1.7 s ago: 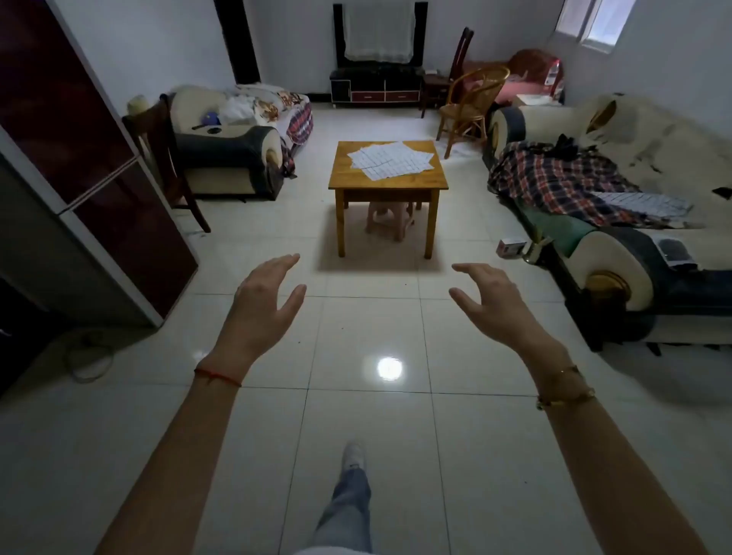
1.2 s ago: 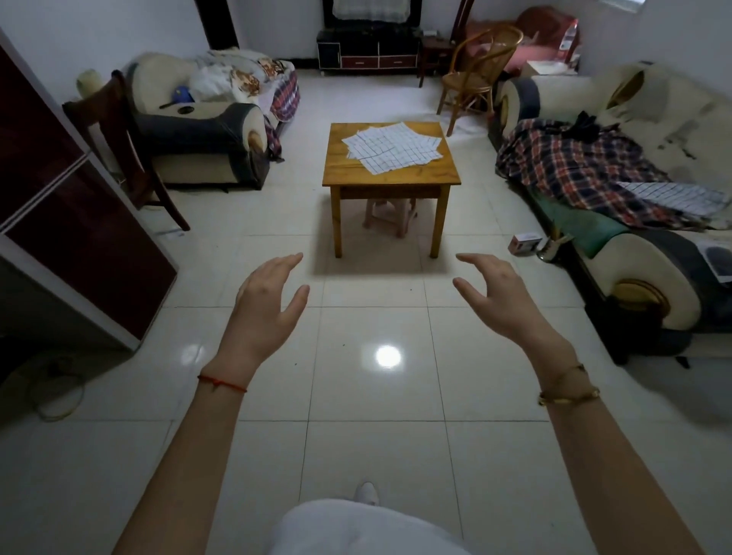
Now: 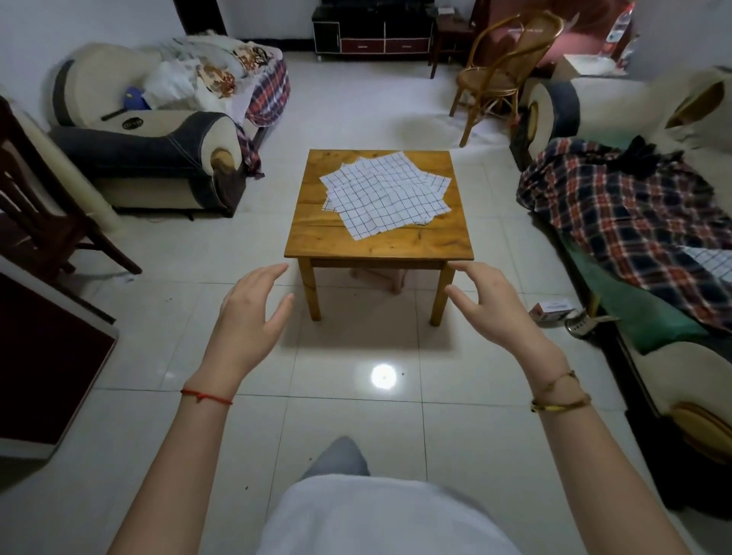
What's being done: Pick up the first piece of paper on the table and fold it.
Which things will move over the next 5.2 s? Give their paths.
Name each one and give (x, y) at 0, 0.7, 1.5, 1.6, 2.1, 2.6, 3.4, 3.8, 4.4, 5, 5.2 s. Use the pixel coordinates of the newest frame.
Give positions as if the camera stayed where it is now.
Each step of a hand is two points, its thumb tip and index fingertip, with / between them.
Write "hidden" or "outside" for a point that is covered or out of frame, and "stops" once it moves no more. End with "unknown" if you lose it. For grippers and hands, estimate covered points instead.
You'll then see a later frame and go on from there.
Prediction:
white grid-patterned paper: (388, 204) (388, 204) (388, 204) (388, 204) (388, 204) (388, 204) (383, 190) (381, 179) (380, 133) (374, 104) (363, 108)
left hand: (289, 295)/(285, 264) (333, 159)/(333, 144) (362, 172)/(365, 166) (361, 178)/(364, 172) (361, 211)/(362, 208) (360, 236)/(358, 230) (363, 192)/(365, 189) (370, 137)/(373, 135) (351, 63)/(352, 63) (350, 25)/(352, 28) (371, 32)/(370, 37)
right hand: (448, 286)/(450, 261) (419, 165)/(422, 155) (433, 166)/(435, 164) (434, 165)/(435, 164) (406, 195)/(405, 196) (402, 214)/(401, 213) (398, 214)/(400, 208) (418, 181)/(419, 184) (437, 125)/(437, 125) (426, 76)/(429, 74) (400, 49)/(404, 44)

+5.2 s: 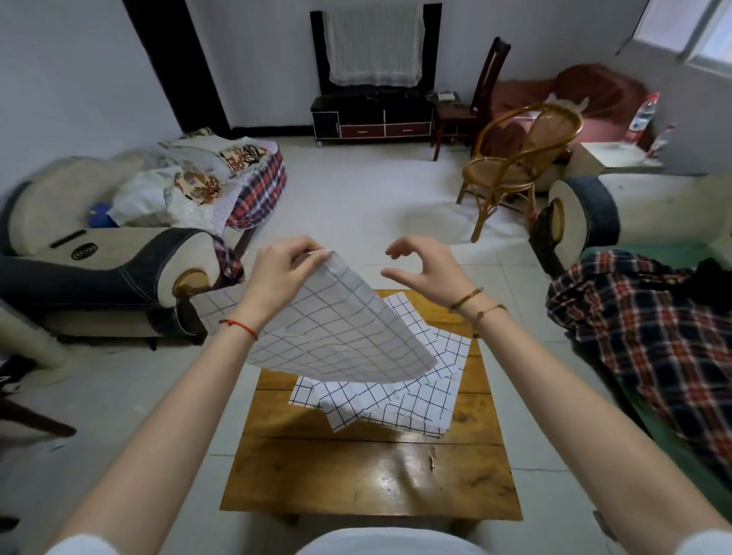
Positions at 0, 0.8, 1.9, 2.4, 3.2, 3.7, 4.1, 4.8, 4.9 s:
white grid-patterned paper: (329, 326) (375, 341) (375, 334) (383, 348) (377, 380) (382, 394) (384, 407) (383, 413) (383, 414)
left hand: (328, 254)/(327, 259) (351, 307)/(339, 306) (313, 281)/(310, 272) (321, 272)/(320, 270) (324, 318)/(326, 316) (326, 390)/(327, 389) (328, 420)/(331, 416) (336, 350)/(330, 362) (339, 351)/(331, 360)
right hand: (382, 271)/(390, 256) (393, 251)/(395, 250) (479, 284)/(481, 287) (459, 270)/(459, 276) (445, 315)/(436, 322) (441, 387)/(436, 396) (439, 411)/(438, 421) (428, 357)/(432, 365) (425, 360)/(431, 366)

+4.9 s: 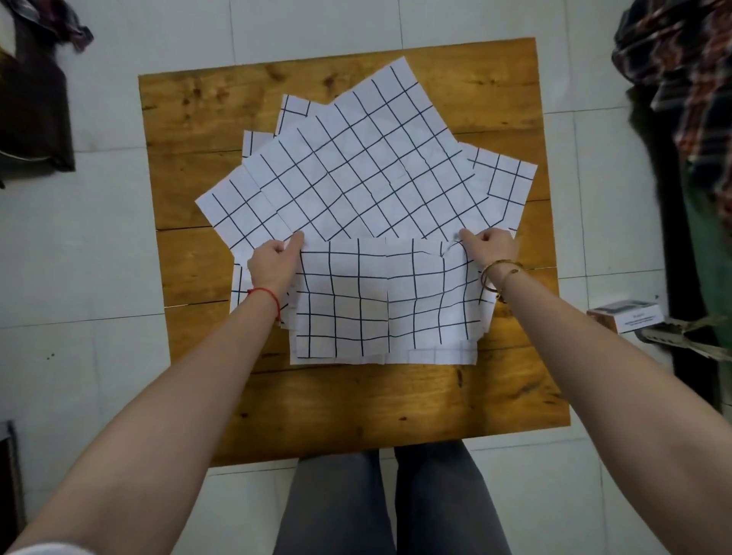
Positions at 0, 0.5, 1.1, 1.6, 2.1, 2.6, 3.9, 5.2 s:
white grid-patterned paper: (387, 300) (387, 276) (380, 283) (379, 280) (384, 282) (381, 284) (371, 287) (404, 289)
left hand: (300, 233)/(288, 259) (293, 225)/(284, 246) (288, 231)/(286, 249) (304, 250)/(297, 220) (321, 271)/(302, 229) (322, 270)/(301, 229) (305, 279)/(279, 252) (357, 285)/(351, 236)
right hand: (463, 230)/(478, 248) (490, 208)/(488, 215) (470, 217)/(474, 236) (405, 222)/(406, 199) (331, 262)/(325, 227) (446, 243)/(458, 210) (373, 306)/(377, 251) (385, 273)/(376, 238)

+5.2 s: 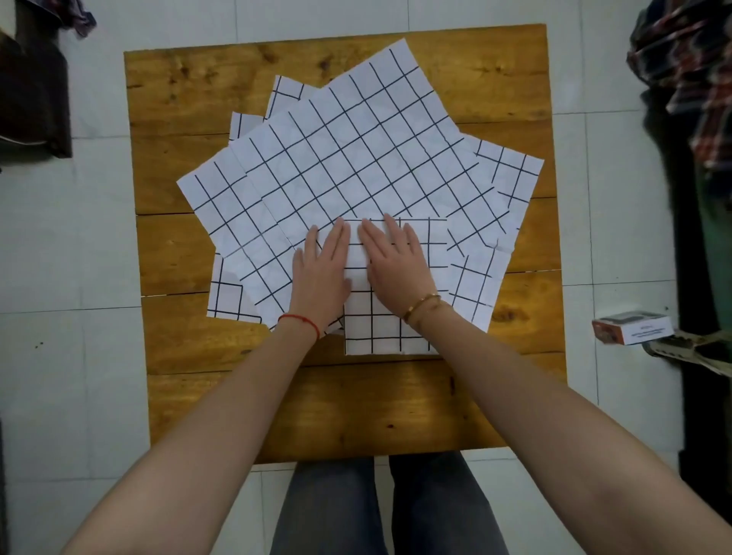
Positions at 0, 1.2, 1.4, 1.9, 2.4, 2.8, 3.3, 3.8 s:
left hand: (346, 280)/(341, 227) (347, 337)/(345, 301) (348, 381)/(349, 344) (342, 324)/(338, 299) (351, 300)/(348, 297) (348, 288)/(341, 274) (340, 280)/(344, 273) (348, 280)/(338, 256)
right hand: (376, 268)/(368, 230) (388, 271)/(382, 233) (387, 271)/(382, 234) (467, 260)/(473, 256) (436, 286)/(456, 300) (441, 273)/(454, 279) (435, 279)/(439, 272) (440, 262)/(444, 259)

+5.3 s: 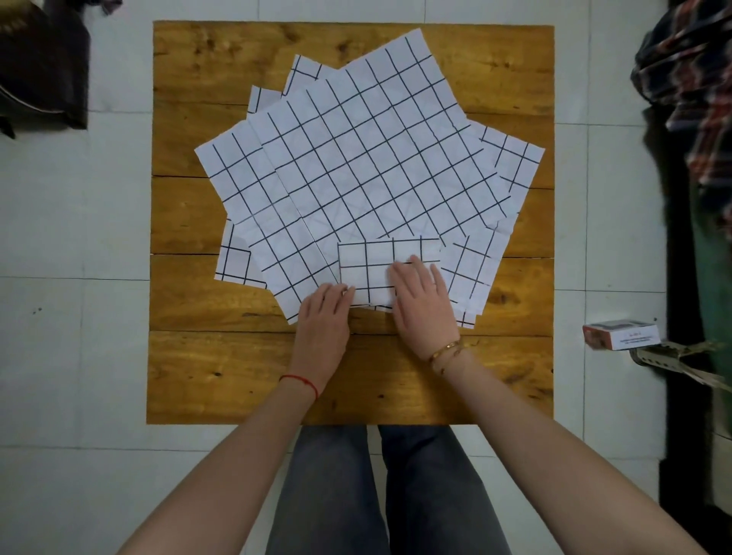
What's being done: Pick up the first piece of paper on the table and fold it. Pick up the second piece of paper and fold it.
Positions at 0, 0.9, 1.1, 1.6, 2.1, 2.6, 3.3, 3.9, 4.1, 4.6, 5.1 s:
white grid-patterned paper: (389, 272) (391, 272) (389, 271) (386, 276) (337, 267) (237, 306) (172, 363) (166, 369) (170, 372) stops
left hand: (341, 322)/(348, 289) (338, 331)/(345, 293) (345, 299)/(335, 289) (347, 290)/(336, 284) (312, 284)/(312, 285) (209, 318)/(212, 312) (134, 381)/(139, 356) (129, 373)/(135, 347) (157, 345)/(165, 316) (215, 321)/(222, 294) (274, 285)/(281, 282)
right hand: (396, 299)/(394, 268) (438, 296)/(433, 288) (422, 245)/(421, 242) (393, 243)/(395, 241) (353, 242)/(357, 242) (272, 291)/(275, 296) (207, 359)/(213, 364) (230, 335)/(237, 338) (263, 306)/(268, 304) (284, 296)/(293, 290) (308, 309)/(312, 307)

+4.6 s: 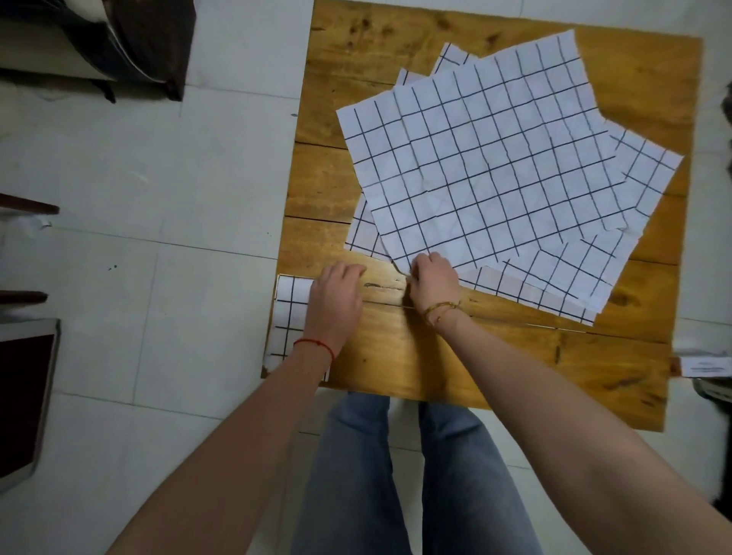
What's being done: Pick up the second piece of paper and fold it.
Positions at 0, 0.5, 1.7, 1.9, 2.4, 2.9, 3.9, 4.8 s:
white grid-patterned paper: (486, 158) (497, 169) (659, 80) (696, 39) outside outside (518, 248) (499, 261)
left hand: (355, 286)/(363, 262) (438, 254)/(443, 252) unknown
right hand: (410, 272)/(416, 268) (470, 281)/(475, 279) unknown

